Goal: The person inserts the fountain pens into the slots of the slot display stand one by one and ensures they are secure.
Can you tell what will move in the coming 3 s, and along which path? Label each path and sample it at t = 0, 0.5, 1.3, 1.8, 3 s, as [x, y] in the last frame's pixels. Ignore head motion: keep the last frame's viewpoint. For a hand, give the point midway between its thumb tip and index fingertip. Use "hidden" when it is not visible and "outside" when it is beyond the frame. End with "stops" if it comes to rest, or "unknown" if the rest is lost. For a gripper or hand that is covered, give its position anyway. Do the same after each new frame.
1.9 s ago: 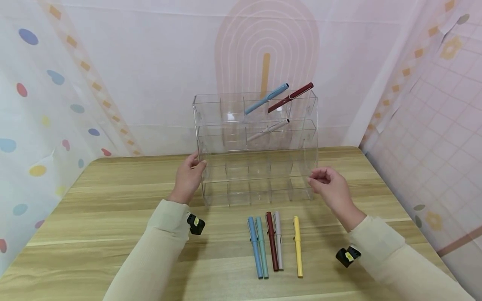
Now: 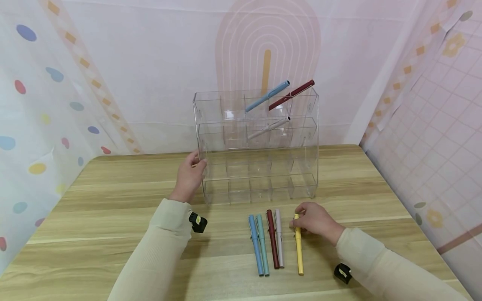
yellow fountain pen: [299, 244] [300, 244] [303, 237] [303, 219] [313, 162]
right hand: [281, 219] [281, 221] [285, 210] [291, 193] [316, 143]

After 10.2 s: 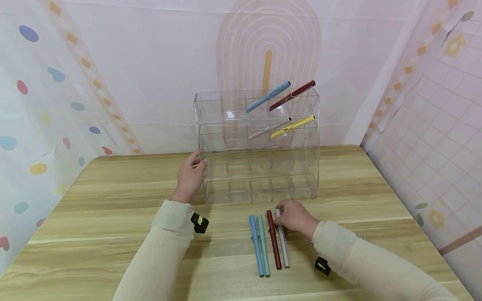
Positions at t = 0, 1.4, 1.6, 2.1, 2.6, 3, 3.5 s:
pale lilac-white fountain pen: [282, 238] [290, 220] [290, 211] [292, 185] [291, 163] [290, 151] [281, 150]
right hand: [265, 214] [279, 193] [283, 185] [294, 166] [300, 152] [299, 144] [287, 144]

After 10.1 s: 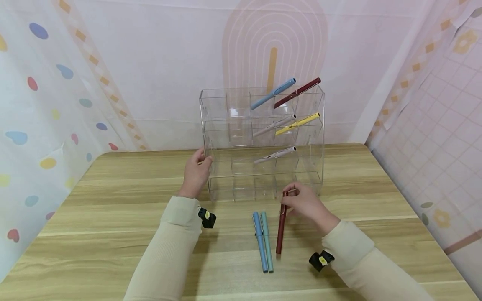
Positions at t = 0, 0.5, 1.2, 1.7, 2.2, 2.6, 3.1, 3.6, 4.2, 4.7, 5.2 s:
dark red fountain pen: [282, 222] [293, 201] [310, 169] [316, 153] [315, 147] [307, 150] [301, 152] stops
right hand: [270, 195] [286, 177] [315, 153] [325, 142] [323, 138] [313, 143] [305, 145] [301, 146] [300, 147] [308, 155] [287, 180]

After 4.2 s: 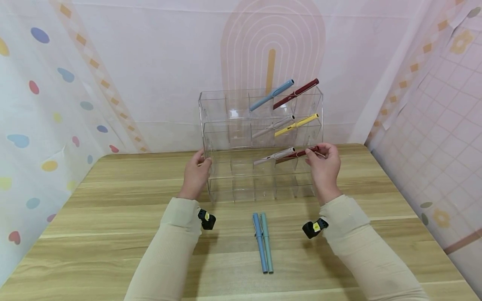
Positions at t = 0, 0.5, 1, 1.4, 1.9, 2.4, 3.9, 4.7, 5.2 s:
mint green fountain pen: [267, 242] [267, 242] [267, 242] [267, 242] [267, 242] [267, 243] [275, 238] [279, 214] [283, 190]
right hand: [299, 148] [307, 156] [286, 181] [268, 197] [255, 209] [251, 218] [256, 212] [273, 183] [285, 172]

